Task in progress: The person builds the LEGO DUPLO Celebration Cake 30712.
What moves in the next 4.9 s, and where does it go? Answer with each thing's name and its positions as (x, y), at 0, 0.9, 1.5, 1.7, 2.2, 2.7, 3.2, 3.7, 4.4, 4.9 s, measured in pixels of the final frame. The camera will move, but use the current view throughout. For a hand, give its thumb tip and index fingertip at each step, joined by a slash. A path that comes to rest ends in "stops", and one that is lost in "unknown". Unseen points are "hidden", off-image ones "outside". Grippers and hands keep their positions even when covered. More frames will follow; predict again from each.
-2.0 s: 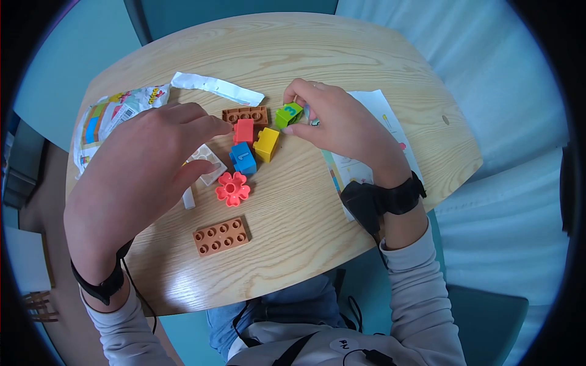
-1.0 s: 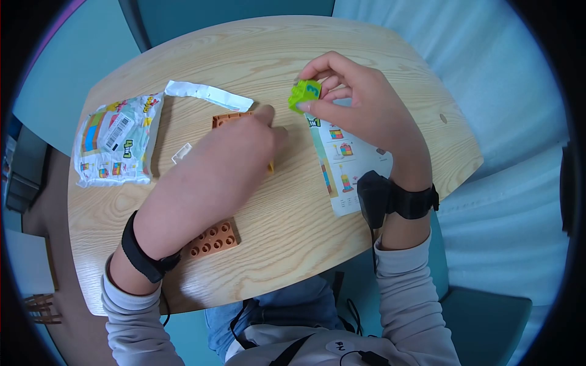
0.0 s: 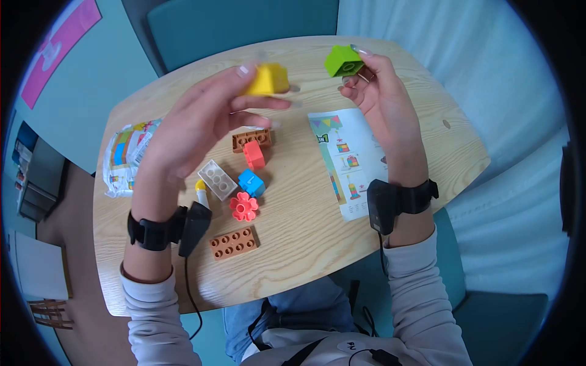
green brick with number 3: (343, 61) (312, 83) (303, 83) (275, 142) (241, 241) (244, 239) (240, 246) (241, 246) (246, 236) (246, 237)
yellow brick: (268, 80) (268, 73) (275, 87) (209, 159) (215, 247) (222, 243) (229, 240) (226, 246) (222, 246) (219, 245)
left hand: (246, 60)/(275, 74) (244, 48)/(278, 68) (247, 66)/(276, 81) (200, 170)/(211, 143) (220, 268)/(210, 235) (219, 263)/(210, 229) (218, 248)/(213, 240) (225, 259)/(218, 232) (220, 265)/(203, 237) (215, 256)/(210, 241)
right hand: (355, 54)/(339, 53) (297, 94)/(322, 88) (292, 104)/(318, 89) (280, 163)/(271, 115) (251, 253)/(240, 228) (246, 259)/(238, 230) (257, 249)/(247, 226) (261, 251)/(251, 231) (256, 246)/(245, 221) (250, 260)/(249, 250)

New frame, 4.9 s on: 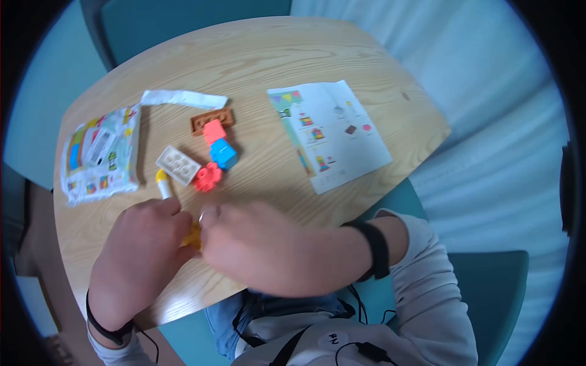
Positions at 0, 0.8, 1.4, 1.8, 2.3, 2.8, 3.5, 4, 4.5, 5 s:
blue brick with number 1: (223, 154) (223, 154) (183, 102) (158, 60) (173, 234) (193, 234) (195, 233) (192, 233) (192, 233) hidden
coral brick with number 2: (214, 132) (214, 132) (219, 96) (227, 38) (200, 202) (218, 227) (217, 226) (215, 231) stops
brown 2x4 plate: (212, 120) (212, 120) (212, 120) (212, 120) (212, 120) (212, 120) (212, 120) (216, 122) (214, 143) (211, 235)
left hand: (190, 251)/(182, 235) (206, 165)/(189, 140) (196, 114)/(179, 91) (177, 72)/(162, 52) (182, 253)/(168, 214) (203, 253)/(190, 221) (216, 249)/(192, 217) (146, 187)/(136, 159) (141, 196)/(135, 149) (186, 268)/(159, 233)
right hand: (228, 248)/(225, 237) (252, 88)/(240, 85) (231, 102)/(213, 86) (262, 16)/(217, 26) (212, 217)/(193, 187) (235, 232)/(219, 215) (236, 233)/(227, 209) (235, 108)/(215, 105) (220, 148)/(209, 130) (211, 233)/(196, 221)

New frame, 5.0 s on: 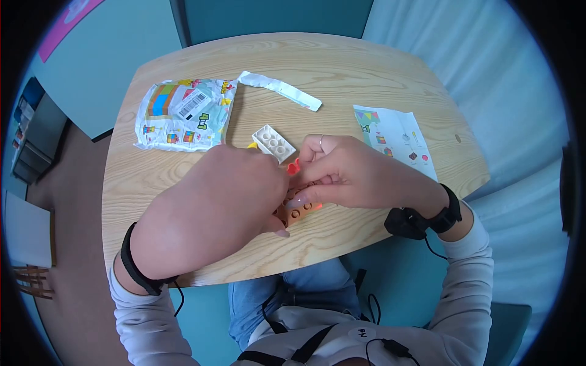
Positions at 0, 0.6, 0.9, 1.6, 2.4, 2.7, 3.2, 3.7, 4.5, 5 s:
coral flower piece: (294, 167) (294, 167) (294, 167) (294, 167) (294, 167) (294, 167) (295, 168) (295, 168) (308, 180) (304, 188)
left hand: (272, 228)/(256, 191) (282, 217)/(271, 190) (287, 215)/(276, 194) (285, 216)/(272, 191) (286, 216)/(271, 191) (284, 218)/(269, 193) (289, 218)/(272, 196) (287, 214)/(270, 192) (307, 201)/(283, 157) (290, 202)/(275, 184)
right hand: (308, 202)/(292, 190) (301, 187)/(290, 187) (303, 186)/(291, 188) (353, 125)/(355, 128) (350, 103)/(339, 102) (305, 121)/(298, 115) (281, 156)/(277, 142) (306, 169)/(310, 151) (310, 196)/(320, 169) (305, 196)/(318, 177)

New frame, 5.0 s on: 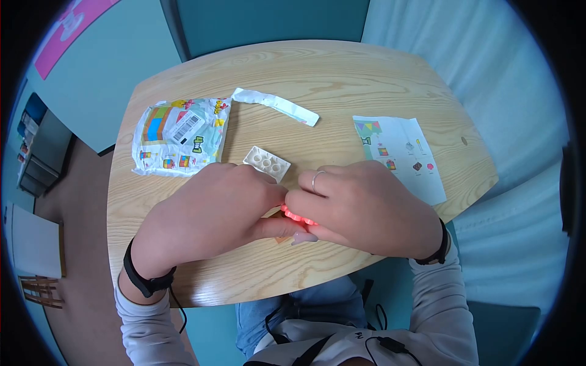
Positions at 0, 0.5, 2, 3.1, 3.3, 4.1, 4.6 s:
left hand: (283, 232)/(269, 212) (286, 240)/(272, 209) (302, 242)/(295, 204) (300, 241)/(286, 206) (297, 242)/(282, 209) stops
right hand: (298, 226)/(310, 207) (299, 245)/(307, 218) (321, 235)/(328, 191) (310, 240)/(314, 204) (305, 224)/(312, 207) (311, 222)/(306, 210) (303, 239)/(314, 193)

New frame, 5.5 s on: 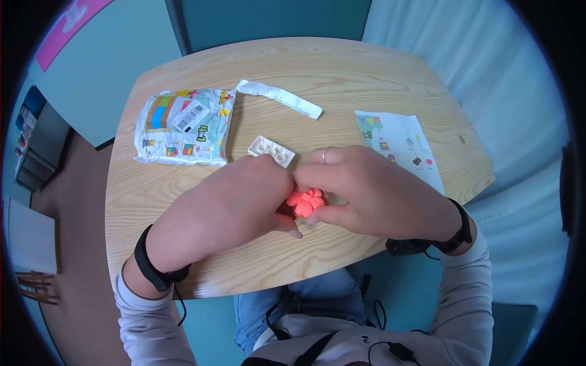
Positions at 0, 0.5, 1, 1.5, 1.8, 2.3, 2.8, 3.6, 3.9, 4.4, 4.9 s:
coral flower piece: (306, 201) (306, 202) (306, 201) (306, 204) (302, 208) (279, 203) (279, 203) (279, 203) (279, 203) (292, 199) (299, 200)
white curved brick: (271, 152) (271, 152) hidden hidden hidden (272, 154) (277, 139) (325, 128) (318, 138) (332, 170) (343, 180)
left hand: (295, 230)/(282, 205) (293, 228)/(283, 202) (287, 227)/(286, 203) (291, 230)/(293, 206) (292, 230)/(284, 208) (269, 230)/(245, 202) (271, 235)/(240, 203) (255, 236)/(247, 178) (267, 233)/(261, 177) (280, 221)/(268, 193) (303, 210)/(290, 184)
right hand: (315, 211)/(318, 195) (314, 218)/(314, 195) (321, 212)/(296, 188) (319, 217)/(305, 196) (310, 226)/(303, 201) (270, 144)/(277, 119) (280, 153)/(279, 128) (351, 78)/(311, 114) (334, 104)/(307, 122) (349, 161)/(329, 164) (355, 179)/(344, 164)

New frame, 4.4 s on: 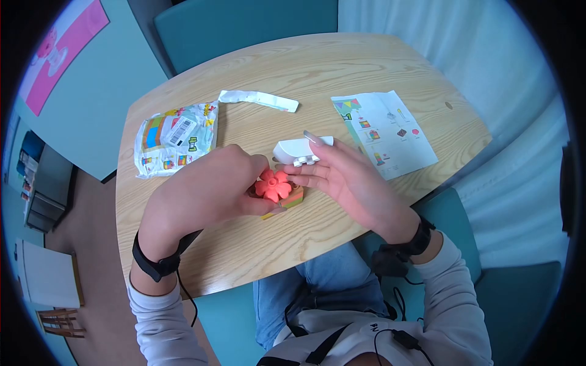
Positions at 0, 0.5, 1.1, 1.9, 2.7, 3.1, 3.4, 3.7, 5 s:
coral flower piece: (273, 184) (281, 185) (258, 189) (221, 190) (252, 170) (269, 176) (269, 184) (271, 190) (281, 192)
white curved brick: (302, 150) (316, 157) (316, 155) (263, 187) (278, 186) hidden hidden hidden hidden
left hand: (265, 206)/(252, 183) (287, 194)/(270, 172) (268, 202)/(248, 177) (231, 212)/(221, 186) (263, 203)/(244, 162) (277, 202)/(256, 175) (274, 210)/(258, 180) (272, 215)/(260, 186) (304, 225)/(274, 168)
right hand: (314, 137)/(300, 146) (324, 154)/(316, 144) (327, 166)/(319, 136) (273, 201)/(252, 174) (287, 198)/(287, 140) (299, 194)/(286, 175) (300, 197)/(285, 180) (299, 203)/(288, 185) (291, 205)/(295, 182)

